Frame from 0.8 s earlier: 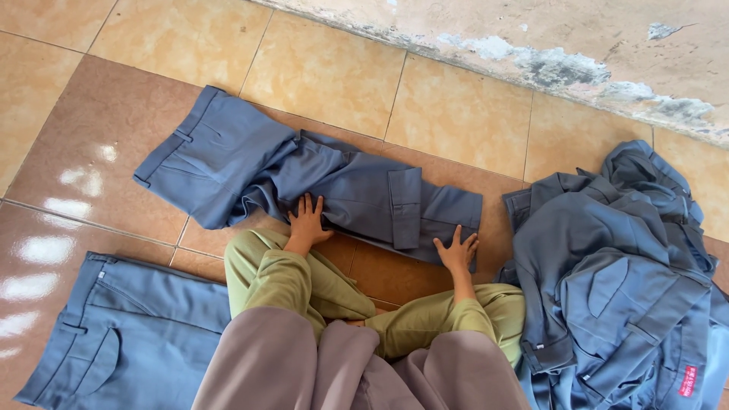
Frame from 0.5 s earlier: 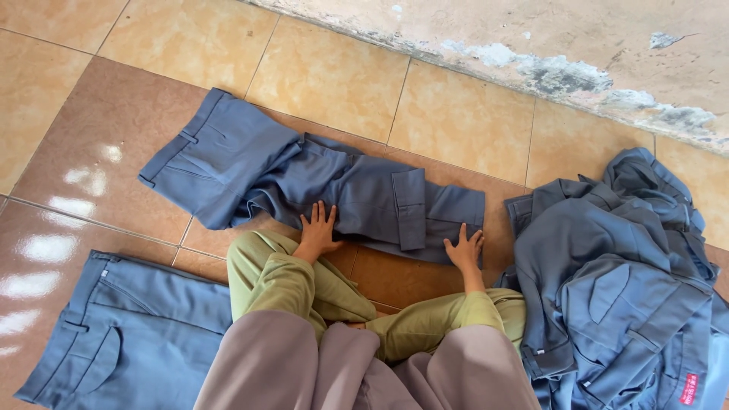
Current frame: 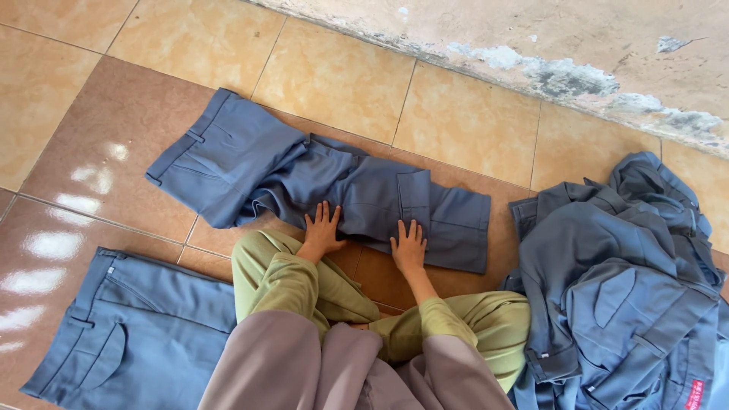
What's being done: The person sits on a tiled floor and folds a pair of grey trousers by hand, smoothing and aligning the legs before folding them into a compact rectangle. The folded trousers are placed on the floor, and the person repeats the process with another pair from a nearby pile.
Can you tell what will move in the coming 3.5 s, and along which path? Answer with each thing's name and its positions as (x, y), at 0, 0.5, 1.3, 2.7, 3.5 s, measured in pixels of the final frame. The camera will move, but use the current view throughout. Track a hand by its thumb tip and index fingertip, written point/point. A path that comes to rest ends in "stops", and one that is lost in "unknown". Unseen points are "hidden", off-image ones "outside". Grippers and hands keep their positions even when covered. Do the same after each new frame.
grey trousers: (321, 184) (321, 185) (319, 186) (334, 196) (333, 192)
left hand: (346, 244)/(338, 206) (346, 244)/(341, 207) (345, 244)/(350, 213) (393, 256)/(400, 233) (423, 247)/(420, 243)
right hand: (393, 238)/(401, 221) (476, 239)/(484, 224) (486, 255)/(490, 249) (565, 245)/(553, 227) (433, 245)/(445, 233)

